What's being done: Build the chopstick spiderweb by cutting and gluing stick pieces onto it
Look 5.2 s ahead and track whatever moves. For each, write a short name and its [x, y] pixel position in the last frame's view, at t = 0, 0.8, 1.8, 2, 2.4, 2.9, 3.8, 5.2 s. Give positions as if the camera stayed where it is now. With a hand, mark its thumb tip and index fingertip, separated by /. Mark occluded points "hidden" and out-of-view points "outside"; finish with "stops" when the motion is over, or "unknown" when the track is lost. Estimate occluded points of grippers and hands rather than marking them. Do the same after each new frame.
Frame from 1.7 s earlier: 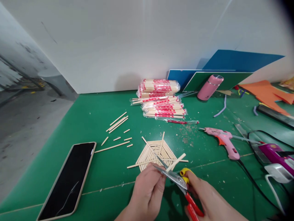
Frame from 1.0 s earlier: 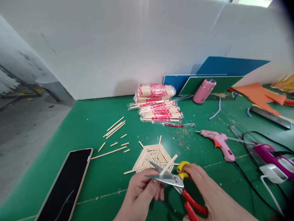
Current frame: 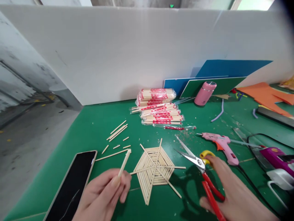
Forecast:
scissors with red and yellow handles: [203, 167] [196, 153] stops
cut chopstick piece: hidden [166, 212] [165, 210] [165, 203] [166, 197] [170, 186] [173, 174] [163, 191]
short chopstick offcut: hidden hidden hidden hidden hidden [163, 197] [127, 167] [132, 168]
right hand: [201, 187]/[200, 158] [169, 211]/[168, 218] [168, 209]/outside [169, 205]/[172, 218] [169, 200]/[174, 218] [171, 187]/[176, 207] [175, 177]/[171, 177] [171, 193]/[166, 192]

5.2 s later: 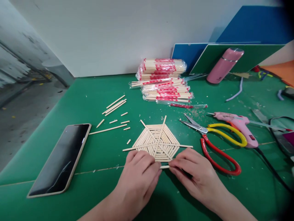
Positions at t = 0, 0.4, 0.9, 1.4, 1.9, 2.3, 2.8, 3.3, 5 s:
left hand: [158, 171]/[163, 169] [154, 168]/[158, 167] [153, 168]/[157, 167] [154, 166]/[157, 169] [156, 166]/[158, 168] [152, 167]/[155, 165] [154, 164]/[155, 165] [154, 165]/[155, 166] [153, 168]/[158, 171]
right hand: [174, 169]/[168, 168] [174, 166]/[168, 167] [170, 165]/[165, 166] [177, 164]/[173, 162] [175, 164]/[172, 163] [176, 164]/[172, 162] [176, 163]/[172, 163] [176, 164]/[173, 163] [223, 110]/[224, 107]

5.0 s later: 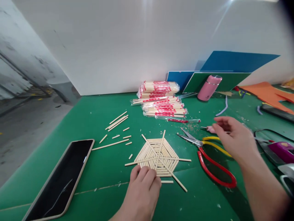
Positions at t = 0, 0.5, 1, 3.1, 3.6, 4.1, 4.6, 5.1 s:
pink hot glue gun: [216, 130] [216, 130] [225, 135] hidden [199, 179] [188, 180] [187, 182] [185, 178]
cut chopstick piece: [164, 182] [175, 205] [177, 209] outside [177, 215] stops
left hand: [156, 183]/[160, 187] [165, 196]/[164, 209] [165, 199]/[165, 213] outside [171, 216]/[171, 220] [168, 212]/[171, 218] stops

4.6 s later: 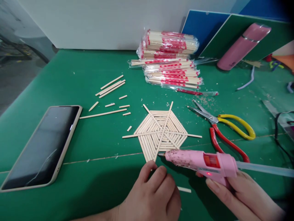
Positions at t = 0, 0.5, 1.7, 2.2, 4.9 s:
pink hot glue gun: [208, 164] [211, 161] [211, 161] [216, 162] [229, 167]
right hand: [207, 183]/[197, 166] [207, 182]/[198, 167] [208, 180]/[202, 170] [212, 183]/[206, 174] [224, 188]/[217, 175]

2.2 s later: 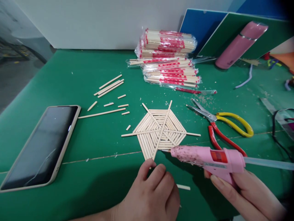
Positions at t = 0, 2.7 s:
pink hot glue gun: [214, 160] [227, 164]
right hand: [210, 181]/[205, 172] [222, 184]/[215, 172]

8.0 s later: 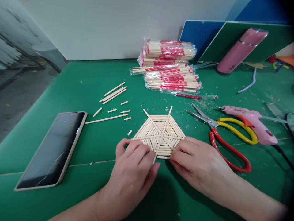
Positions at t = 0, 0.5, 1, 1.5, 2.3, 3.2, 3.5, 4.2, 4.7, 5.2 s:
cut chopstick piece: [163, 157] [163, 156] [168, 156] stops
left hand: [156, 160]/[158, 160] [158, 162]/[160, 160] [158, 158]/[162, 159] [158, 156]/[162, 161] [161, 155]/[162, 156] [161, 157]/[163, 154] [161, 157]/[165, 157] [159, 154]/[163, 157] stops
right hand: [174, 159]/[174, 165] [172, 158]/[173, 164] [182, 159]/[179, 156] [183, 160]/[181, 158] [181, 159]/[179, 155] [187, 159]/[183, 151] [186, 160]/[182, 155] [182, 158]/[179, 158] stops

